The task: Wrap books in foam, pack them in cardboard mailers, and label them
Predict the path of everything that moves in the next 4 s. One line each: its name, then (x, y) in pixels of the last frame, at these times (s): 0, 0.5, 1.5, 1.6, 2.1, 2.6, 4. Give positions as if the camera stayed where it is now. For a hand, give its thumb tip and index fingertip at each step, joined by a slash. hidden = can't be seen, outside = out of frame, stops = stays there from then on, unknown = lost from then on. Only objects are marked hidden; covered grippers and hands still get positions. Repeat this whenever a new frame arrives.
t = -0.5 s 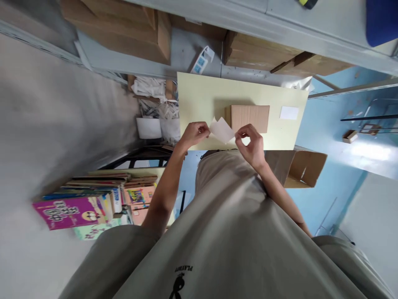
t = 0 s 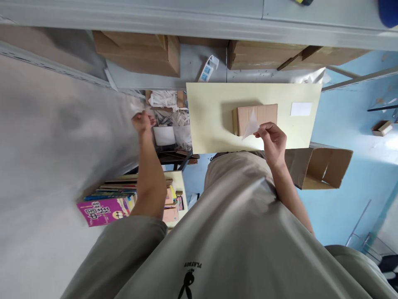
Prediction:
white adhesive label: (251, 125) (254, 129) (254, 127) (257, 127) (261, 121) (251, 119) (251, 120)
label backing paper: (203, 120) (182, 110) hidden hidden hidden hidden hidden
right hand: (260, 125)/(258, 132) (264, 127)/(262, 134) (271, 126)/(270, 130) (272, 127)/(270, 131) (274, 119)/(274, 124) (262, 118)/(261, 123) (251, 133)/(255, 113)

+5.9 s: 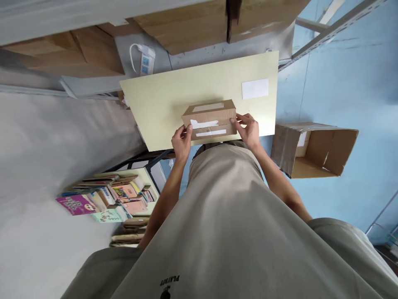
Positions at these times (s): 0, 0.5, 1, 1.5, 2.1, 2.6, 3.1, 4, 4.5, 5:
white adhesive label: (208, 107) (248, 125) (286, 142) hidden hidden hidden hidden hidden hidden hidden
small cardboard mailer box: (210, 120) (223, 126) (280, 151) (311, 160) (295, 142) (291, 132) (280, 117) (263, 96) stops
large open cardboard box: (314, 150) (314, 150) (314, 150) (314, 150) (314, 150) (314, 150) (301, 126) (290, 103) (293, 103) (293, 103)
left hand: (191, 125)/(192, 129) (209, 127)/(208, 130) (272, 159)/(262, 145) (309, 167)/(312, 155) (299, 142)/(299, 133) (293, 129)/(297, 123) (282, 110)/(283, 104) (274, 91)/(268, 85) (288, 125)/(288, 120) (262, 168)/(261, 160)

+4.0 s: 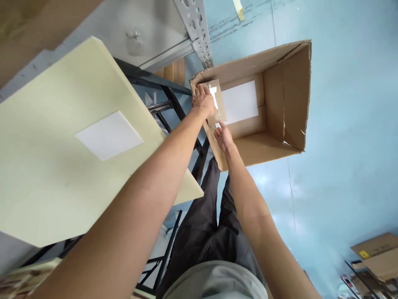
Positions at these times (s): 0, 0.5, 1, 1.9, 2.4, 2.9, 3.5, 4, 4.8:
large open cardboard box: (255, 106) (259, 130) stops
left hand: (221, 96)/(212, 88) (242, 164)/(245, 151) outside/(166, 294) outside outside outside outside outside outside

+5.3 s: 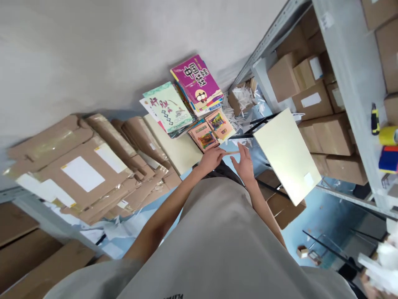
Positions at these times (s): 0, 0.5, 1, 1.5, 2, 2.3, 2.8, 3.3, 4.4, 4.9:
small pink picture book: (229, 153) (270, 151) (310, 152) (321, 155) (318, 157) (318, 154) (323, 155) (321, 150) (322, 156) (313, 159)
left hand: (223, 154)/(226, 155) (263, 153)/(258, 147) (307, 156)/(295, 156) (321, 157)/(309, 153) (323, 152)/(310, 147) (322, 157)/(310, 153) (321, 155)/(309, 152) (320, 157)/(313, 154) (321, 165)/(314, 161) (311, 156)/(300, 155)

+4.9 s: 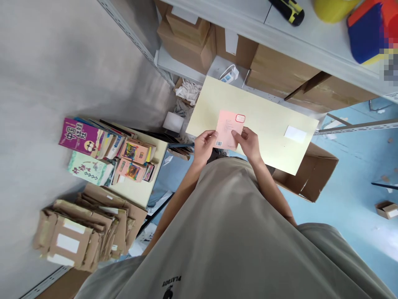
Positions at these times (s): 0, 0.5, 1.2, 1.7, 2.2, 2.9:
small pink picture book: (230, 130) (232, 131) (236, 131) (236, 133) (232, 135) (215, 113)
left hand: (219, 131)/(218, 134) (228, 137)/(226, 131) (228, 132)/(221, 133) (226, 132)/(225, 129) (219, 128)/(222, 131) (203, 118)/(207, 114)
right hand: (232, 130)/(232, 129) (239, 131)/(235, 132) (240, 134)/(241, 136) (252, 129)/(245, 129) (246, 128)/(240, 136) (217, 112)/(218, 113)

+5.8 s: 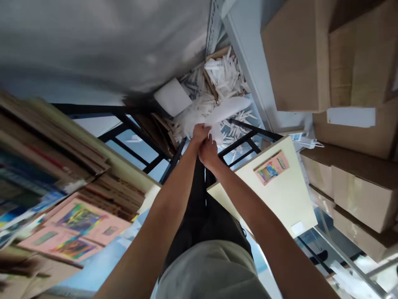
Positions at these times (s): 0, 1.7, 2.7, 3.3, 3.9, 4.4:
white foam sheet: (225, 112) outside (261, 203) (252, 198) (256, 198) (256, 198)

